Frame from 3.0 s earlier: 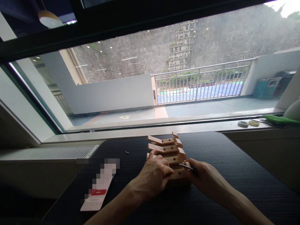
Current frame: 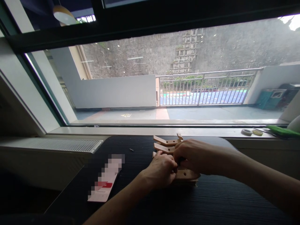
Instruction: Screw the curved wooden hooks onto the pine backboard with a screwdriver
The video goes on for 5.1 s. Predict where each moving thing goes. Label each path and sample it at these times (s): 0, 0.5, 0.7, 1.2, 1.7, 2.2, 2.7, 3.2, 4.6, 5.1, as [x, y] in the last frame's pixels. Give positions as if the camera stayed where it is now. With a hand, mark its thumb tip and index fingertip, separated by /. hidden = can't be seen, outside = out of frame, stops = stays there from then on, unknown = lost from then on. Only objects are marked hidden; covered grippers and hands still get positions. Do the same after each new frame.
right hand: [181, 163]/[184, 170] [183, 165]/[182, 166] [183, 163]/[183, 166] [182, 162]/[179, 163] [178, 161]/[176, 165] [179, 162]/[178, 166] [184, 161]/[178, 163] [180, 162]/[178, 163] [185, 166]/[178, 166] [181, 164]/[182, 167]

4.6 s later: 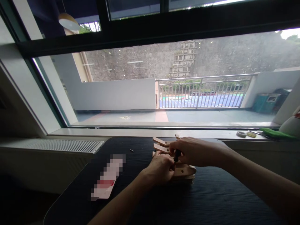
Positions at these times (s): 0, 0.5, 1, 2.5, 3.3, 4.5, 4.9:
right hand: [182, 162]/[176, 162] [178, 160]/[179, 163] [176, 159]/[184, 161] [176, 157]/[175, 155] [178, 157]/[175, 155] [177, 157]/[178, 156] [177, 156]/[179, 156]

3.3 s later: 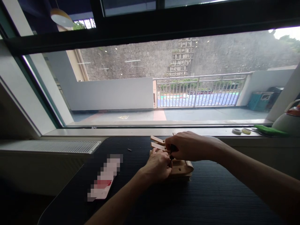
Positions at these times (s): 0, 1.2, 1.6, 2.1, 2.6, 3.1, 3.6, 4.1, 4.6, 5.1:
left hand: [171, 167]/[172, 167] [170, 171]/[172, 170] [171, 168]/[170, 172] [172, 167]/[172, 172] [173, 168]/[173, 172] [174, 173]/[174, 170] stops
right hand: [174, 155]/[171, 154] [174, 155]/[175, 154] [174, 154]/[175, 154] [175, 153]/[173, 155] [177, 153]/[171, 154] [170, 156]/[173, 157] [174, 158]/[175, 158] [175, 155]/[171, 157] [172, 153]/[176, 156] [176, 154]/[176, 158]

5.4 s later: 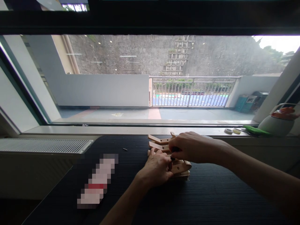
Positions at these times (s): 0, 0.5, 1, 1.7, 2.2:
left hand: [174, 173]/[173, 173] [174, 173]/[173, 170] [174, 174]/[172, 170] [175, 172]/[176, 164] [174, 170]/[175, 161]
right hand: [173, 155]/[180, 157] [177, 155]/[177, 159] [176, 158]/[169, 156] [180, 154]/[175, 156] [178, 153]/[177, 157]

